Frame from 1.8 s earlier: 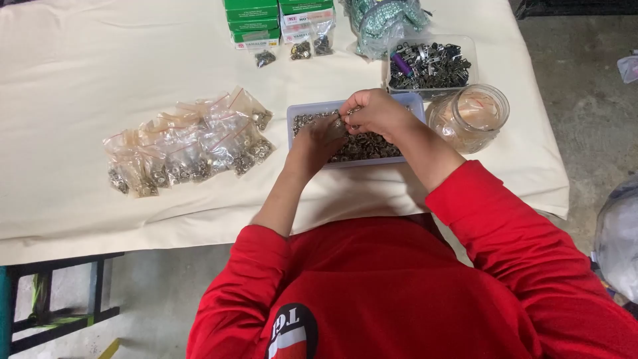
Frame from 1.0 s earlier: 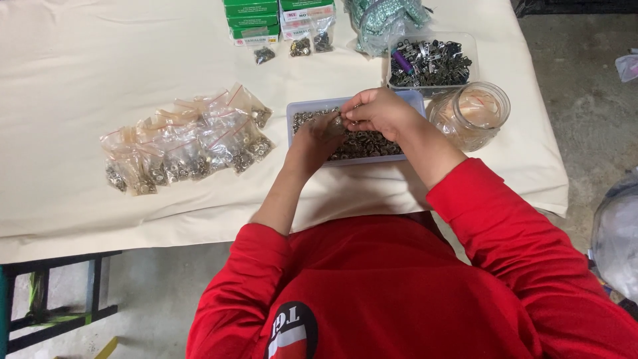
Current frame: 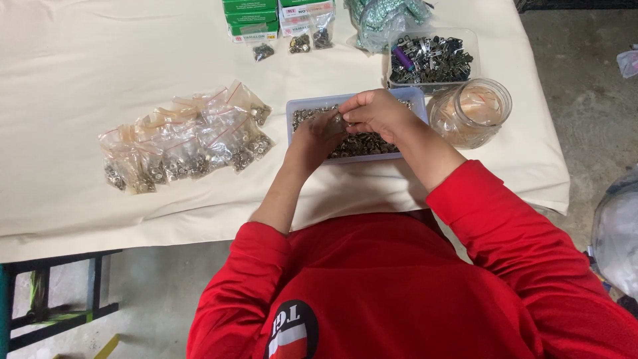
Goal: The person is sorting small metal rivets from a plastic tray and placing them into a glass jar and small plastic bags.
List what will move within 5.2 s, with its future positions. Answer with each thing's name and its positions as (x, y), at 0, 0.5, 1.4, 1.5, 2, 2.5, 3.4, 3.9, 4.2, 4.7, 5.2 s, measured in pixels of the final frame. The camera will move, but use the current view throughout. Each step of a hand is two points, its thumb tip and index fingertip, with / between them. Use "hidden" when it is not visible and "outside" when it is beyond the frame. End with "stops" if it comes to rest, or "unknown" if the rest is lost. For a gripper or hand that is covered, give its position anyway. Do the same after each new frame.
handful of metal rivets: (347, 117) (345, 117) (349, 119) (356, 115) (341, 117) (356, 114) (345, 116) (360, 115) (356, 116) (348, 120) (349, 117)
right hand: (345, 118)/(342, 110) (348, 116)/(341, 107) (348, 115)/(341, 107) (355, 107)/(347, 102) (345, 116)/(339, 110) (363, 118)/(352, 105) (353, 115)/(341, 109) (360, 111)/(354, 102) (346, 115)/(336, 110) (354, 118)/(343, 110) (355, 114)/(346, 105)

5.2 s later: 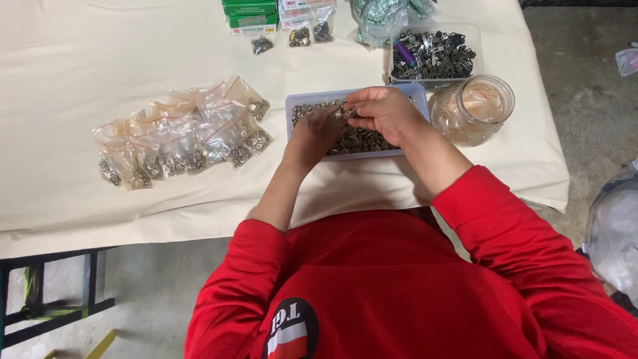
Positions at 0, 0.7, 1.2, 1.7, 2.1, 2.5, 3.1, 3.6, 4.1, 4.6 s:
handful of metal rivets: hidden hidden hidden (381, 112) (350, 112) (352, 113) (344, 114) hidden hidden hidden
right hand: (356, 110)/(347, 100) (346, 113)/(336, 108) (367, 143)/(361, 122) (379, 104)/(372, 101) (353, 113)/(345, 106) (355, 112)/(348, 104) (346, 119)/(338, 109) (349, 116)/(336, 110) (358, 100)/(349, 93) (352, 114)/(346, 111)

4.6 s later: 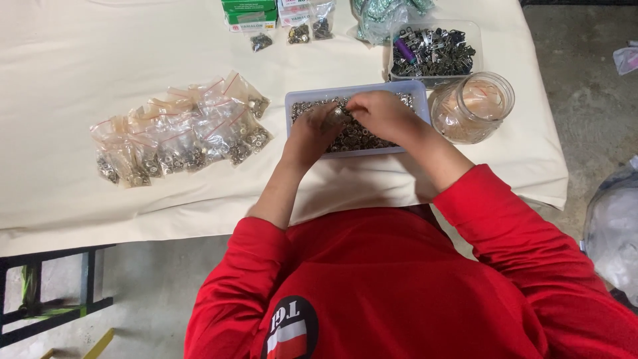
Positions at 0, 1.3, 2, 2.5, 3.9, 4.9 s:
small amber-tinted zip bag of rivets: (334, 117) (333, 119) (331, 118) (330, 120) (332, 128) (330, 161)
left hand: (341, 123)/(337, 101) (342, 122)/(341, 101) (341, 121)/(338, 101) (344, 124)/(339, 104) (333, 111)/(333, 85) (326, 160)/(328, 157)
right hand: (352, 111)/(346, 107) (345, 113)/(340, 108) (348, 107)/(342, 100) (344, 114)/(336, 108) (341, 110)/(335, 101) (340, 153)/(340, 144)

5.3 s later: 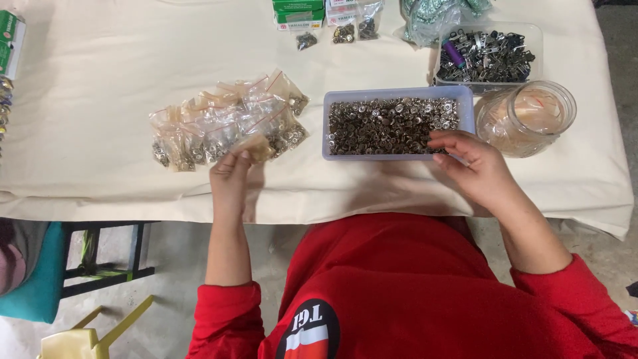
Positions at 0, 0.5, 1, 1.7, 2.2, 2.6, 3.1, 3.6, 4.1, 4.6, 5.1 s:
small amber-tinted zip bag of rivets: (255, 151) (217, 148) (231, 151) (229, 145) stops
small clear zip bag: hidden hidden hidden hidden hidden (518, 112) (571, 87) (447, 156) (440, 165) (429, 133) (376, 152)
left hand: (249, 152)/(256, 147) (216, 163)/(207, 152) (241, 165)/(198, 149) (258, 173)/(213, 156) (304, 162)/(275, 127) (367, 209)/(378, 193) (375, 198)/(372, 206) (371, 223)/(374, 220) (325, 227)/(324, 224) (330, 225)/(332, 224) (349, 136)/(388, 142)
right hand: (435, 158)/(429, 145) (443, 206)/(434, 197) (555, 183)/(548, 177) (512, 114)/(508, 109) (513, 116)/(507, 126) (523, 116)/(512, 127) (617, 71)/(609, 70) (472, 142)/(465, 141) (467, 151)/(459, 153) (460, 124)/(456, 125) (398, 171)/(393, 166)

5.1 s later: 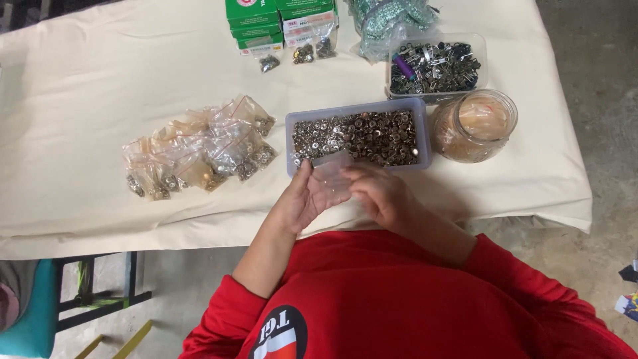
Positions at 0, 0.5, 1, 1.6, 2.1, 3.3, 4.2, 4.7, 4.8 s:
small clear zip bag: (332, 175) (343, 180) (345, 188) (350, 192) (346, 189) (355, 207) (345, 223) (343, 208) (335, 190)
left hand: (305, 161)/(346, 162) (343, 179)/(348, 174) (348, 184)/(359, 178) (353, 191)/(362, 180) (347, 191)/(350, 185) (357, 200)/(363, 186) (352, 235)/(373, 212) (344, 218)/(353, 204) (337, 203)/(348, 181)
right hand: (351, 193)/(348, 188) (360, 179)/(352, 172) (354, 182)/(349, 183) (355, 198)/(350, 190) (359, 192)/(355, 183) (357, 215)/(356, 220) (338, 215)/(368, 237) (353, 179)/(346, 199) (356, 137)/(345, 149)

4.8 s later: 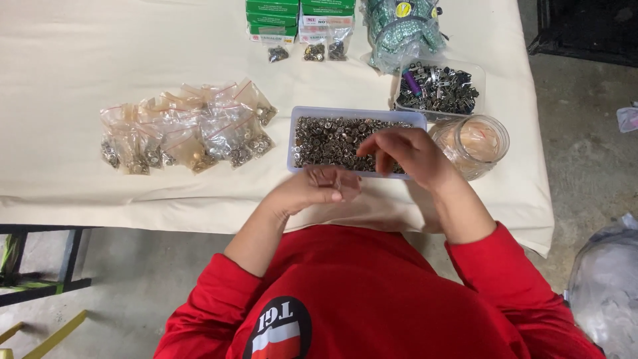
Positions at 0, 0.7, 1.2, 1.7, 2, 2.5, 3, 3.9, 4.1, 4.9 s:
small clear zip bag: (345, 185) (332, 129) (336, 137) stops
handful of metal rivets: hidden hidden (375, 141) (361, 134) (356, 134) (362, 129) (355, 132) (369, 125) (363, 124) (353, 131)
left hand: (347, 199)/(358, 179) (346, 138)/(334, 114) (350, 147)/(341, 120) stops
right hand: (378, 136)/(361, 147) (361, 149)/(355, 139) (377, 135)/(373, 127) (361, 134)/(356, 123) (354, 133)/(347, 123) (363, 127)/(356, 117) (357, 129)/(351, 122) (369, 125)/(363, 114) (362, 129)/(355, 116) (356, 134)/(347, 125)

